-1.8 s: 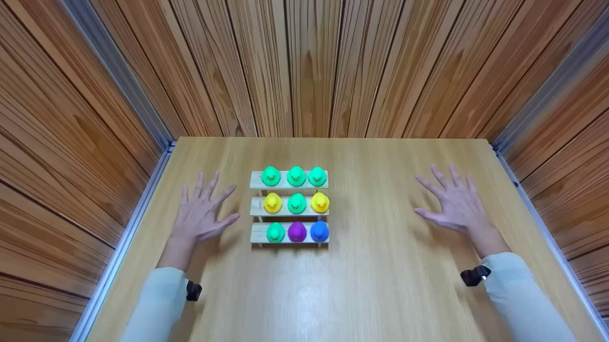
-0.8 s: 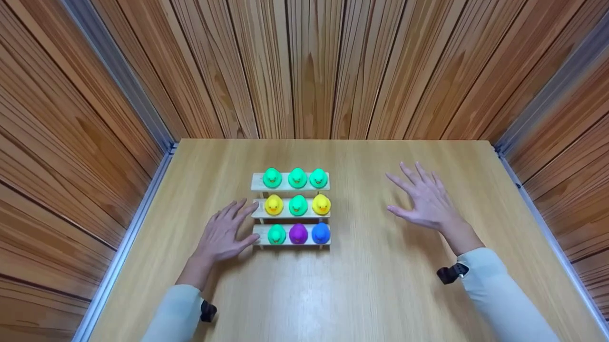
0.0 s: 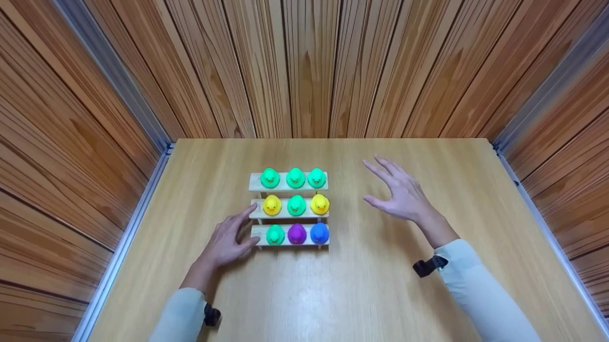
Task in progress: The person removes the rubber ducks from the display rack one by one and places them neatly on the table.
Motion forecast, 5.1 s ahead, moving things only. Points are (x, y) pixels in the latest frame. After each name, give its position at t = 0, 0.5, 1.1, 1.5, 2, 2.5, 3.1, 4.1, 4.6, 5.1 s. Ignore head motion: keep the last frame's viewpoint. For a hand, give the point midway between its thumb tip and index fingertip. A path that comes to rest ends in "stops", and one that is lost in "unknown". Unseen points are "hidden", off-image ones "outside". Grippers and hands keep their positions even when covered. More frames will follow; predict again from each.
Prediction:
green rubber duck: (317, 178) (317, 178) (317, 178) (317, 178) (317, 179) (317, 178) (332, 176) (357, 173) (357, 179) (358, 188)
right hand: (368, 181) (350, 176) (328, 175) (320, 177) (317, 178) (319, 178) (335, 175) (360, 174) (361, 180) (362, 189)

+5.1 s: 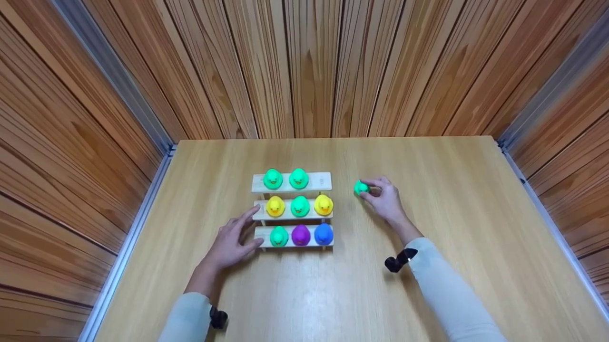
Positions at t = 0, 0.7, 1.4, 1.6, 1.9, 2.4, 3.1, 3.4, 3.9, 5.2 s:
right hand: (365, 188) (367, 191) (372, 182) (371, 178) (365, 176) (350, 171) (316, 172) (305, 175) (298, 179) (298, 178)

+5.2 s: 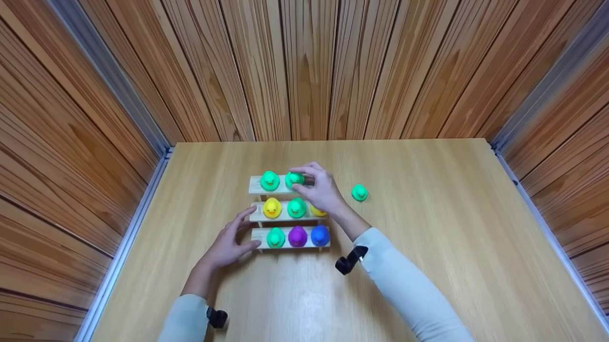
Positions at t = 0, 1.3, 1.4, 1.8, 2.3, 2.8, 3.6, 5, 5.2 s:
green rubber duck: (294, 181) (326, 175) (330, 174) (345, 172) (360, 172) (372, 173) (377, 181) (375, 192) (375, 192)
right hand: (295, 180) (330, 174) (333, 174) (348, 172) (365, 172) (376, 172) (381, 181) (381, 192) (381, 193)

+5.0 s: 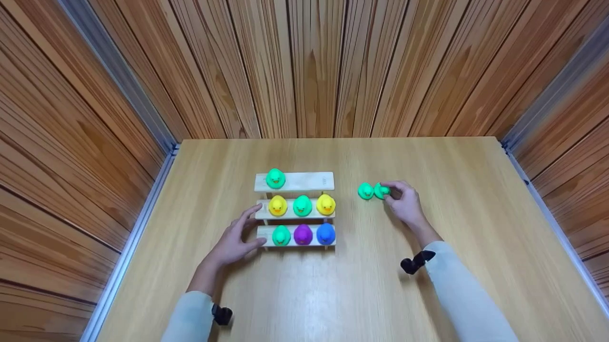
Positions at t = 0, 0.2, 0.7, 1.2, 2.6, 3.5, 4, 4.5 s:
right hand: (388, 191) (388, 191) (389, 187) (386, 182) (331, 169) (290, 173) (282, 176) (276, 178)

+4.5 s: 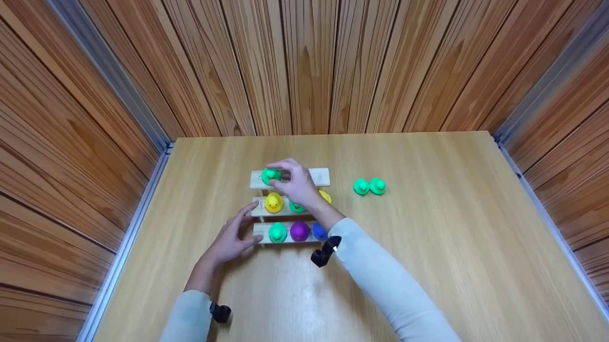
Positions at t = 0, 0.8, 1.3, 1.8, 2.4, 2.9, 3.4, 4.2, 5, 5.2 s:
green rubber duck: (271, 176) (271, 176) (273, 175) (285, 173) (303, 169) (322, 165) (344, 163) (372, 166) (391, 172) (393, 173)
right hand: (272, 175) (271, 175) (273, 173) (286, 171) (305, 167) (325, 162) (347, 162) (376, 165) (395, 169) (398, 172)

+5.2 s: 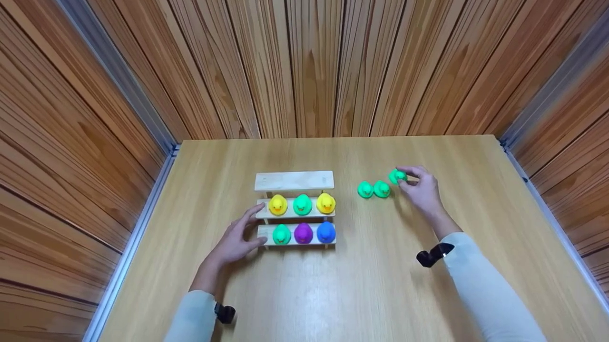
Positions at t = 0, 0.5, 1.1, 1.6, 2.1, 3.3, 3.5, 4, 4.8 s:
right hand: (402, 175) (402, 181) (403, 187) (403, 188) (404, 187) (397, 188) (390, 189) (369, 193) (340, 199)

